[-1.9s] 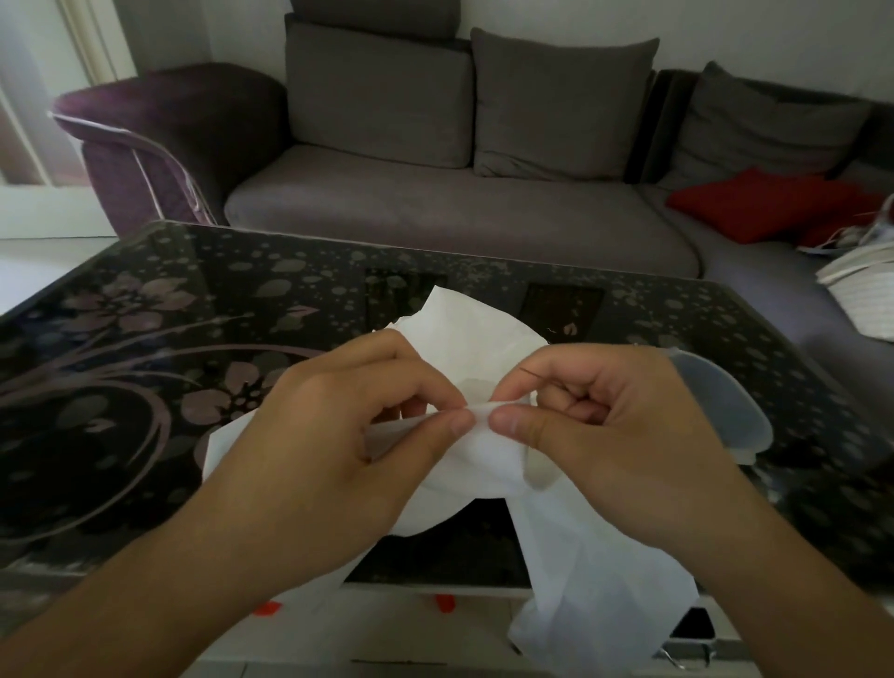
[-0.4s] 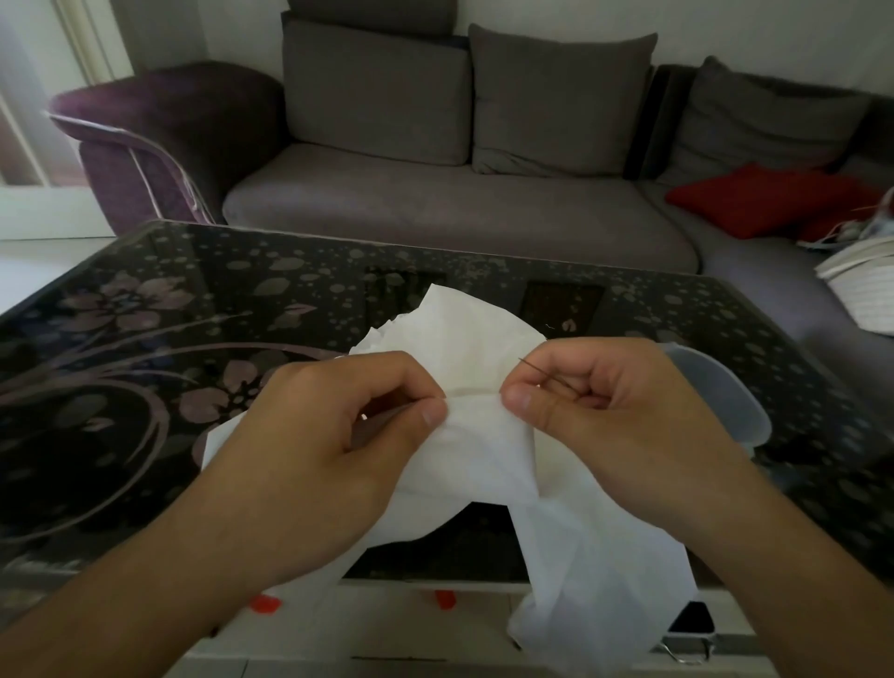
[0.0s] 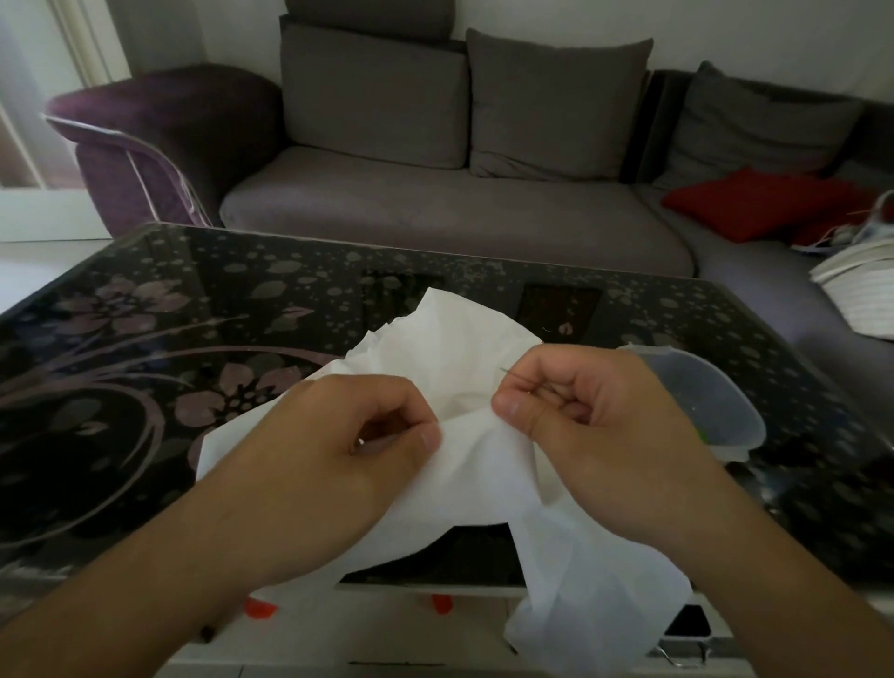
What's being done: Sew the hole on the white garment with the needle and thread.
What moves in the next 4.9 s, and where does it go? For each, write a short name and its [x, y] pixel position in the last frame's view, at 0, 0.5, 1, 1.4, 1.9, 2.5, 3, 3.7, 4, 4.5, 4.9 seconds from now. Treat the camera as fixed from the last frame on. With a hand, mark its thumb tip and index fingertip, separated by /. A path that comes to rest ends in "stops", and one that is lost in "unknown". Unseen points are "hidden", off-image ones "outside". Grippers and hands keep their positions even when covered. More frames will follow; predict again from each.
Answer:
white garment: [472, 454] [488, 467] [499, 452] [486, 451] [483, 448] [484, 454] stops
sewing needle with thread: [535, 384] [516, 404] [536, 383] [549, 359] [530, 383] [517, 419] [544, 406] [547, 398] [542, 396] [535, 398] [531, 397]
left hand: [440, 431]/[441, 455] [488, 434]/[490, 459] [486, 417]/[498, 439] [471, 425]/[494, 441] [469, 423]/[496, 436] [473, 424]/[500, 434] [476, 430]/[501, 449] [481, 425]/[497, 453] [482, 425]/[498, 451] [479, 424]/[495, 452] [476, 420]/[487, 450]
right hand: [495, 396]/[495, 417] [483, 414]/[487, 433] [502, 402]/[502, 421] [534, 339]/[529, 361] [516, 389]/[532, 435] [504, 413]/[524, 458] [514, 401]/[511, 444] [514, 399]/[505, 433] [511, 396]/[503, 425] [498, 403]/[500, 429] [505, 388]/[512, 426]

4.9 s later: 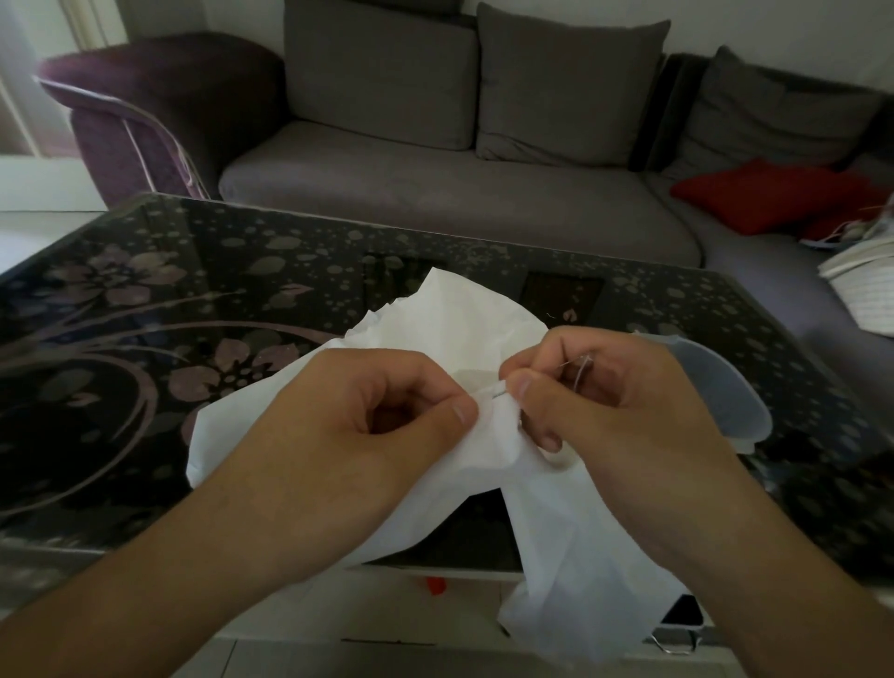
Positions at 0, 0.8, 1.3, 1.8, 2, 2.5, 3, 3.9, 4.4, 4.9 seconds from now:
white garment: [485, 442] [477, 441] [475, 446] [482, 449] [479, 441] [476, 428] [472, 422] [462, 425] [456, 445] [456, 448]
sewing needle with thread: [535, 379] [511, 388] [500, 393] [495, 399] [500, 385] [492, 383] [481, 379] [479, 381] [464, 409] [464, 395]
left hand: [477, 401]/[488, 433] [479, 401]/[482, 427] [482, 404]/[491, 430] [495, 398]/[507, 426] [479, 381]/[493, 408] [468, 376]/[484, 392] [462, 378]/[485, 389] [473, 379]/[485, 391] [458, 396]/[477, 411] [455, 394]/[471, 411]
right hand: [508, 369]/[515, 409] [510, 393]/[529, 428] [502, 393]/[517, 426] [502, 398]/[505, 431] [518, 373]/[515, 411] [513, 405]/[499, 407] [520, 391]/[485, 391] [479, 396]/[465, 360] [472, 405]/[476, 400] [475, 402]/[472, 396]

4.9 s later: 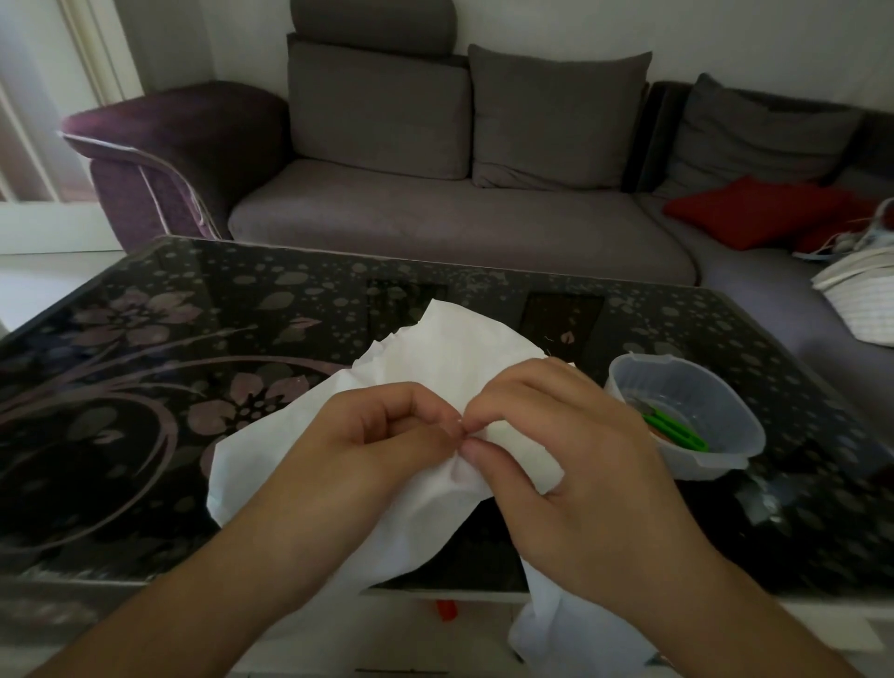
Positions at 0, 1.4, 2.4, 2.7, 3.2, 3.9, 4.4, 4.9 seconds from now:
white garment: [457, 475] [467, 461] [467, 459] [462, 468] stops
sewing needle with thread: [462, 426] [524, 420] [560, 399] [526, 428] [553, 415] [616, 377] [586, 392] [549, 423]
left hand: [454, 426]/[470, 441] [440, 412]/[451, 434] [442, 420]/[449, 441] [448, 422]/[456, 443] [447, 422]/[458, 440] [449, 423]/[456, 441] [448, 421]/[456, 440] [454, 424]/[464, 441]
right hand: [473, 432]/[469, 427] [488, 431]/[503, 417] [517, 377]/[507, 383] [460, 434]/[479, 447] [482, 425]/[489, 424] [552, 370]/[547, 371] [531, 386]/[528, 360] [478, 419]/[484, 431]

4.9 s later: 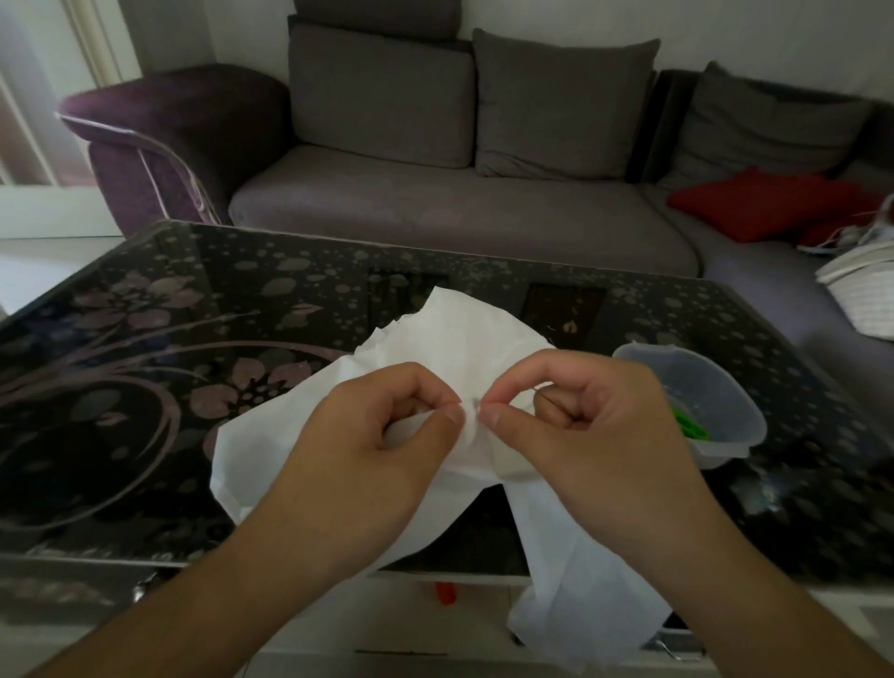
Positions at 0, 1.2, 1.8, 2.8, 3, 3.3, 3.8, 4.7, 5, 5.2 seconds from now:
sewing needle with thread: [555, 404] [550, 402] [564, 372] [498, 415] [495, 422] [498, 422] [521, 417] stops
left hand: [458, 406]/[469, 422] [464, 409]/[474, 429] [458, 407]/[466, 426] [466, 408]/[477, 431] [472, 412]/[487, 426] [473, 407]/[484, 427] [464, 412]/[478, 433] stops
right hand: [483, 401]/[489, 412] [487, 401]/[492, 415] [521, 379]/[515, 390] [485, 403]/[495, 427] [482, 419]/[487, 443] [495, 411]/[489, 426] [504, 408]/[499, 422] [502, 407]/[500, 427] [501, 411]/[497, 425] [499, 406]/[495, 418]

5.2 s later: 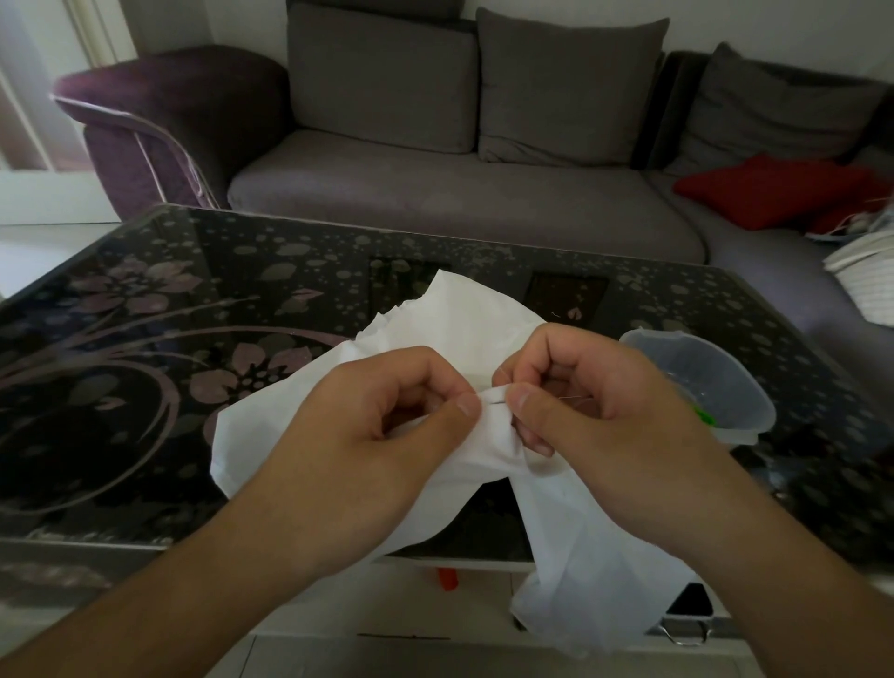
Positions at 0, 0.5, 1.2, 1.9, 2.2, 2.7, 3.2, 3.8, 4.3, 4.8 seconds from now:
white garment: [483, 440] [488, 447] [485, 445] [483, 454] [478, 440] [484, 445] [480, 446] [467, 455] [471, 453] [479, 441]
sewing needle with thread: [528, 401] [526, 401] [512, 403] [500, 407] [484, 392] [475, 401] [478, 402] [475, 412] [478, 410] [535, 357]
left hand: [475, 401]/[486, 420] [481, 409]/[490, 432] [477, 404]/[490, 425] [495, 406]/[501, 430] [469, 393]/[478, 424] [476, 406]/[488, 441] [480, 401]/[489, 434] [471, 406]/[484, 439] [471, 404]/[487, 435] [472, 395]/[479, 428]
right hand: [508, 390]/[504, 402] [498, 390]/[504, 401] [506, 397]/[516, 412] [486, 414]/[508, 428] [506, 395]/[489, 395] [500, 407]/[485, 403] [490, 402]/[487, 372] [469, 419]/[463, 407] [479, 409]/[465, 399] [522, 364]/[503, 370]

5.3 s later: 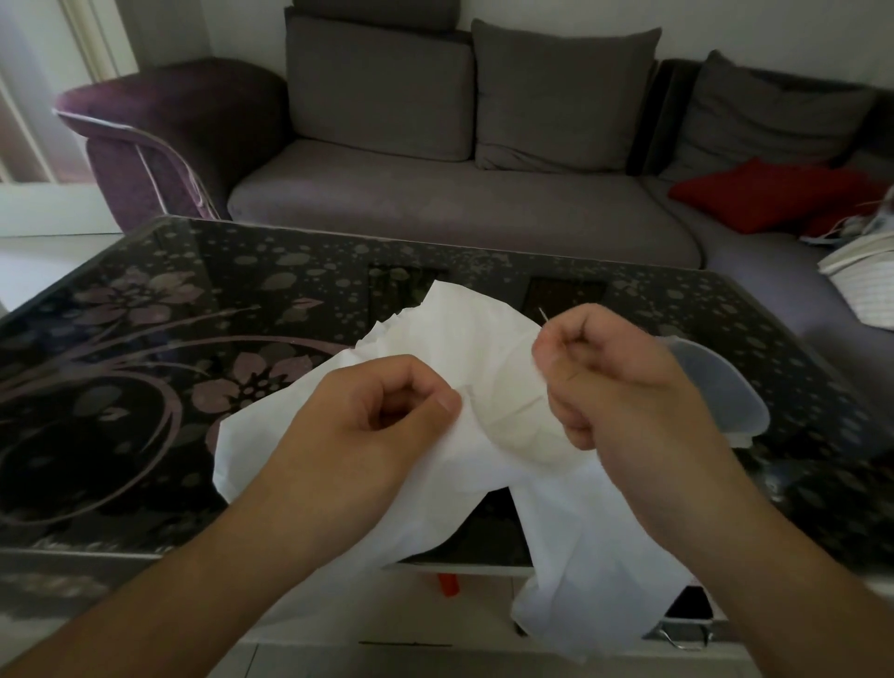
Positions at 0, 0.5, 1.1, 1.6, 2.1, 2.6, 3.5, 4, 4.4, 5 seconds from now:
sewing needle with thread: [549, 326] [625, 335] [559, 396] [622, 341] [556, 392] [603, 342] [573, 377] [567, 374] [610, 336] [514, 410]
left hand: [451, 392]/[462, 421] [449, 394]/[455, 420] [466, 402]/[472, 425] [460, 395]/[466, 419] [466, 400]/[475, 422] [460, 397]/[463, 421] [461, 400]/[464, 423] [469, 406]/[468, 428] [460, 398]/[462, 422] [459, 405]/[468, 429]
right hand: [542, 348]/[531, 361] [556, 344]/[562, 359] [473, 406]/[484, 403] [561, 348]/[565, 358] [470, 415]/[485, 407] [544, 357]/[543, 371] [506, 376]/[499, 379] [506, 383]/[511, 404] [561, 343]/[555, 363] [509, 408]/[476, 356]

